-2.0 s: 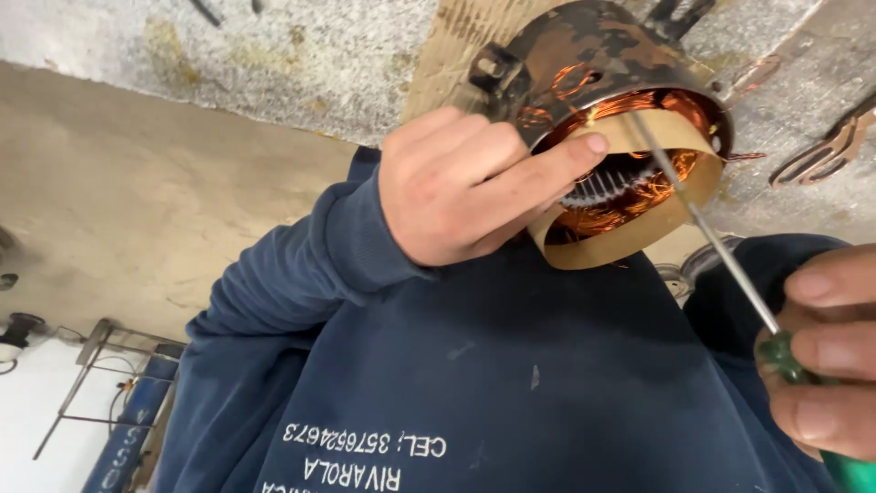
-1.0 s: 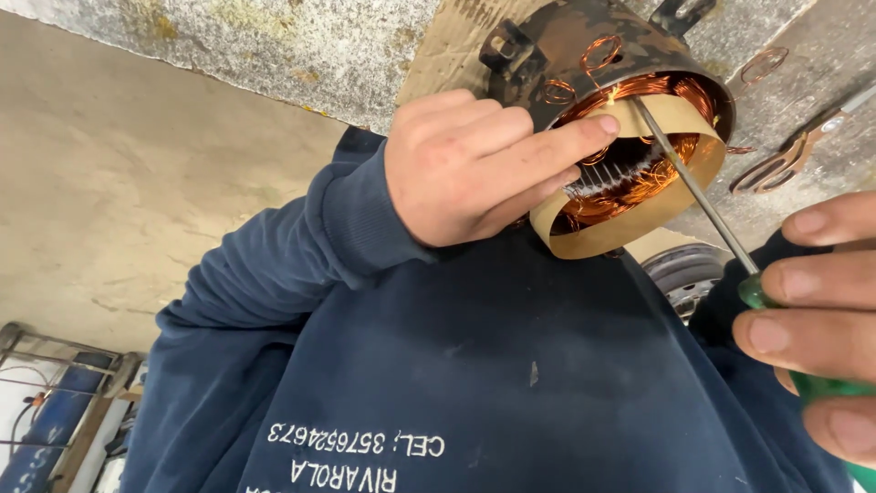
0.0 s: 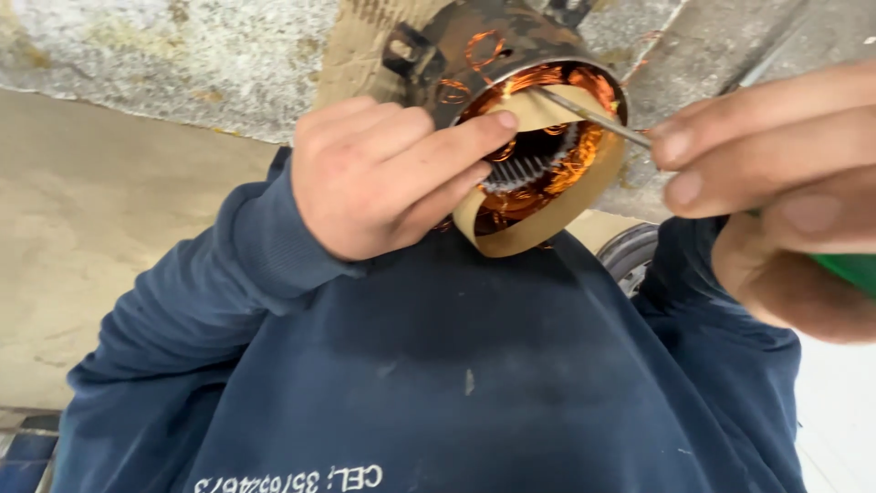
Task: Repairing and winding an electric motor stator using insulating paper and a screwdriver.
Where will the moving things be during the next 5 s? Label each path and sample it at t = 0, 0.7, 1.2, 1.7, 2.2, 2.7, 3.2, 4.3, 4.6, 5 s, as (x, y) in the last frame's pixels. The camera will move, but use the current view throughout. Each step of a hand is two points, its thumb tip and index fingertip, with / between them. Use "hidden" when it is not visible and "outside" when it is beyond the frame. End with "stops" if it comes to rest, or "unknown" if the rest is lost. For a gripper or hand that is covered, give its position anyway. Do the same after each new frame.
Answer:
electric motor stator with copper windings: (517, 103) (500, 110) (502, 118) (497, 121) (472, 125) (460, 133) (471, 145) (479, 90) (471, 58) (461, 41)
tan insulating paper ring: (537, 171) (525, 176) (523, 188) (516, 191) (501, 198) (487, 199) (504, 209) (514, 176) (508, 150) (497, 134)
green-handled screwdriver: (712, 178) (688, 193) (704, 291) (692, 276) (639, 306) (601, 300) (747, 231) outside stops
left hand: (480, 164)/(507, 119) (473, 174)/(494, 126) (465, 180)/(488, 132) (464, 179)/(468, 130) (455, 182)/(463, 129) (447, 186)/(452, 129) (448, 195)/(457, 142) (456, 122)/(459, 141) (464, 101)/(458, 137) (462, 107)/(460, 123)
right hand: (756, 285)/(755, 212) (779, 292)/(763, 239) outside/(725, 333) (684, 319)/(740, 276) (874, 474)/(749, 278) (844, 469)/(715, 278) outside/(812, 237) (520, 118)/(523, 89) (513, 110)/(506, 88) (514, 94)/(506, 61)

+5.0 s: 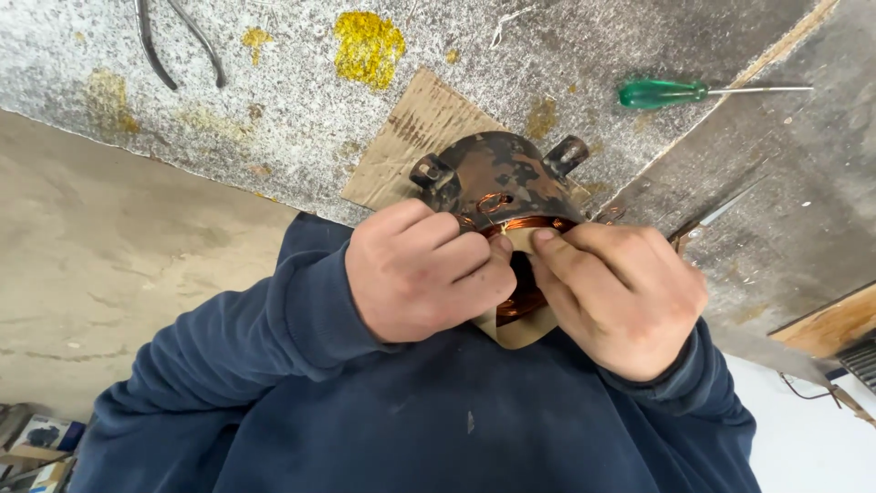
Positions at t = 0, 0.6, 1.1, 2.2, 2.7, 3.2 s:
electric motor stator with copper windings: (504, 205) (514, 210) (500, 219) (508, 271) (499, 277) (479, 276)
tan insulating paper ring: (517, 285) (522, 281) (508, 289) (516, 292) (507, 294) (492, 289)
left hand: (494, 257)/(490, 270) (489, 241)/(494, 244) (494, 223)/(499, 225) (476, 257)/(474, 252) (461, 246)/(472, 224) (463, 239)/(472, 221)
right hand: (536, 250)/(538, 234) (534, 241)/(546, 242) (544, 239)/(553, 224) (555, 241)/(558, 215) (515, 265)/(518, 247) (521, 254)/(520, 236)

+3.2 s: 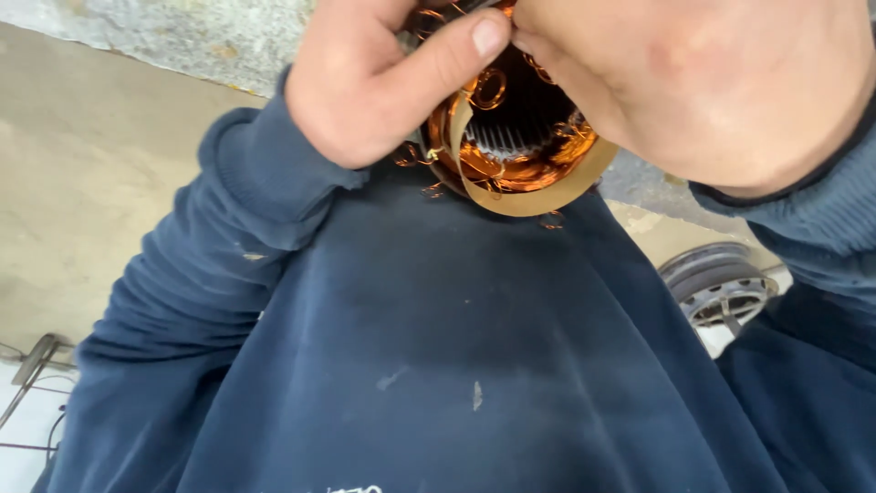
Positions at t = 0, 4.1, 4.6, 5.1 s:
electric motor stator with copper windings: (509, 103) (546, 126) (544, 137) (542, 147)
tan insulating paper ring: (531, 120) (561, 134) (559, 143) (556, 151)
right hand: (567, 48)/(564, 19) (630, 108)/(638, 85) unknown

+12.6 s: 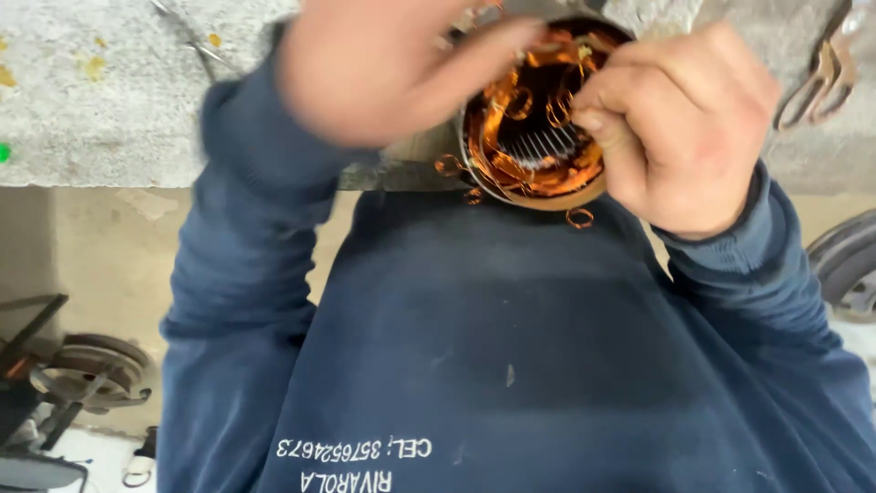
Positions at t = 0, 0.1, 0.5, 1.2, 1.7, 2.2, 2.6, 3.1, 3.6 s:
electric motor stator with copper windings: (545, 116) (536, 112) (529, 83) (515, 88) (521, 96) (512, 100) (545, 99) (550, 104) (553, 115)
tan insulating paper ring: (554, 130) (554, 130) (537, 126) (528, 136) (539, 134) (530, 117) (552, 118) (546, 109) (551, 124)
right hand: (609, 114)/(599, 104) (596, 111)/(594, 105) (560, 113)/(571, 96) (543, 131)/(540, 113) (549, 102)/(564, 92) (595, 100)/(603, 59) (641, 67)/(636, 50) (594, 53)/(614, 50) (601, 59)/(636, 52)

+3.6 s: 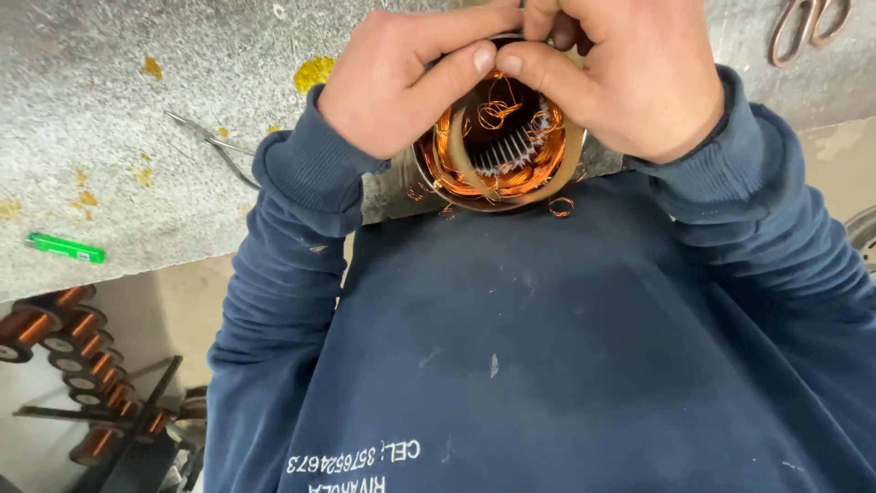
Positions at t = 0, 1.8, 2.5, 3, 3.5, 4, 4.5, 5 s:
electric motor stator with copper windings: (498, 126) (483, 96) (492, 85) (490, 81) (493, 88) (492, 94) (497, 98) (506, 98)
tan insulating paper ring: (513, 130) (487, 80) (498, 75) (490, 75) (491, 85) (491, 95) (496, 101) (507, 97)
left hand: (476, 57)/(507, 17) (418, 42)/(416, 14) (430, 51)/(456, 25) (436, 34)/(453, 17) (446, 28)/(461, 13) (449, 52)/(461, 39) (449, 47)/(452, 42) (463, 52)/(485, 22)
right hand: (528, 61)/(557, 44) (600, 61)/(607, 29) (575, 42)/(562, 30) (522, 10)/outside (493, 17)/(512, 11) (507, 29)/(526, 19) (495, 39)/(519, 21) unknown

